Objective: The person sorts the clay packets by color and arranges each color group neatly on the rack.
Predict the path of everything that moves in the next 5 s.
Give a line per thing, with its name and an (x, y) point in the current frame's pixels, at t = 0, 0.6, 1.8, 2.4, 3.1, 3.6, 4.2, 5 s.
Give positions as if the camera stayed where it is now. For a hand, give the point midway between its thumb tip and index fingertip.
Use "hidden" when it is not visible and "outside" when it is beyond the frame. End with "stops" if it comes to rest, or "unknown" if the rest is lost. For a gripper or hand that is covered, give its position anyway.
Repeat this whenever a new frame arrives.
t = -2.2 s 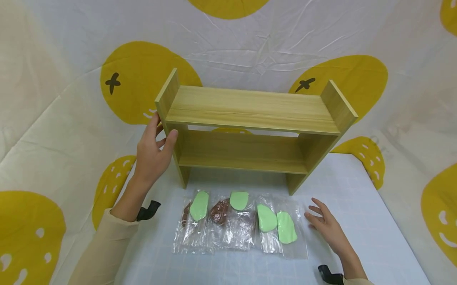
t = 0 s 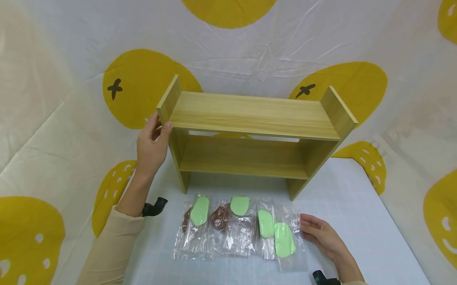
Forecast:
green clay packet: (288, 238) (286, 239) (288, 233) (285, 225) (265, 208) (236, 194) (211, 187) (204, 186)
right hand: (301, 222) (296, 228) (300, 220) (300, 212) (280, 195) (250, 180) (225, 181) (218, 179)

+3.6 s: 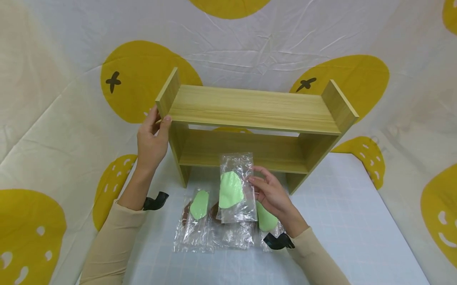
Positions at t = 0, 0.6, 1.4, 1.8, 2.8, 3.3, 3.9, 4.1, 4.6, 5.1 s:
green clay packet: (236, 188) (211, 182) (204, 180) (201, 179) (202, 169) (199, 160) (197, 152) stops
right hand: (249, 175) (225, 176) (217, 174) (217, 171) (205, 185) (203, 181) (202, 173) (202, 173) (208, 180) (233, 192)

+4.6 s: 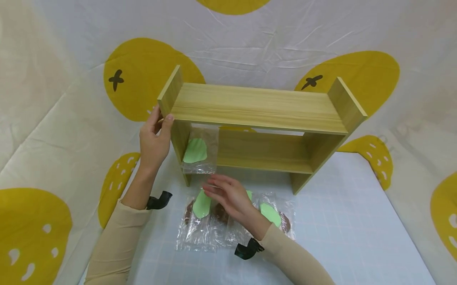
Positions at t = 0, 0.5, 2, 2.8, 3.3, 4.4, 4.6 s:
right hand: (211, 180) (235, 192) (287, 214) (284, 220) (282, 225) (283, 222) (282, 221)

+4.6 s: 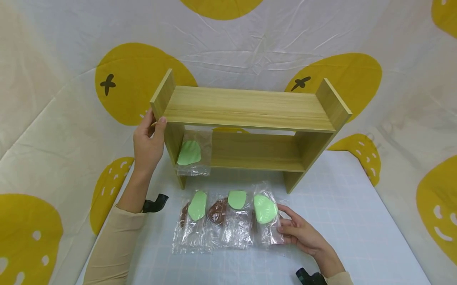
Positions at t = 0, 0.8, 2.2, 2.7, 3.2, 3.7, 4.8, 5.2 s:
green clay packet: (266, 215) (251, 205) (226, 171) (222, 164) (221, 162) (221, 162) (220, 151) (221, 151)
right hand: (276, 219) (262, 211) (234, 182) (228, 179) (229, 180) (226, 189) (225, 176) (228, 179)

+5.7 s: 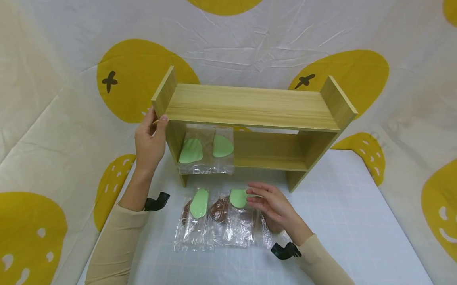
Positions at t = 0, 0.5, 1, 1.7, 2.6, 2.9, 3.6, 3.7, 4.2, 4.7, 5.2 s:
green clay packet: (239, 218) (239, 218) (239, 218) (236, 217) (233, 215) (234, 214) (241, 215) (243, 214) (251, 211) (253, 196) (252, 186)
right hand: (249, 189) (264, 200) (261, 208) (256, 206) (246, 209) (245, 208) (253, 207) (255, 206) (263, 203) (267, 187) (263, 180)

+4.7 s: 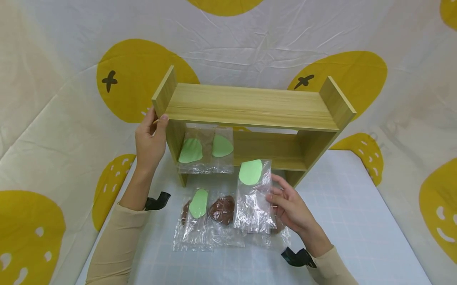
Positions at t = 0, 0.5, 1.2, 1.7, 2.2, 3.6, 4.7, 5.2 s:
green clay packet: (253, 196) (252, 186) (251, 180) (249, 177) (248, 166) (246, 150) stops
right hand: (266, 187) (263, 179) (264, 184) (261, 184) (259, 185) (259, 175) (237, 192) (219, 211)

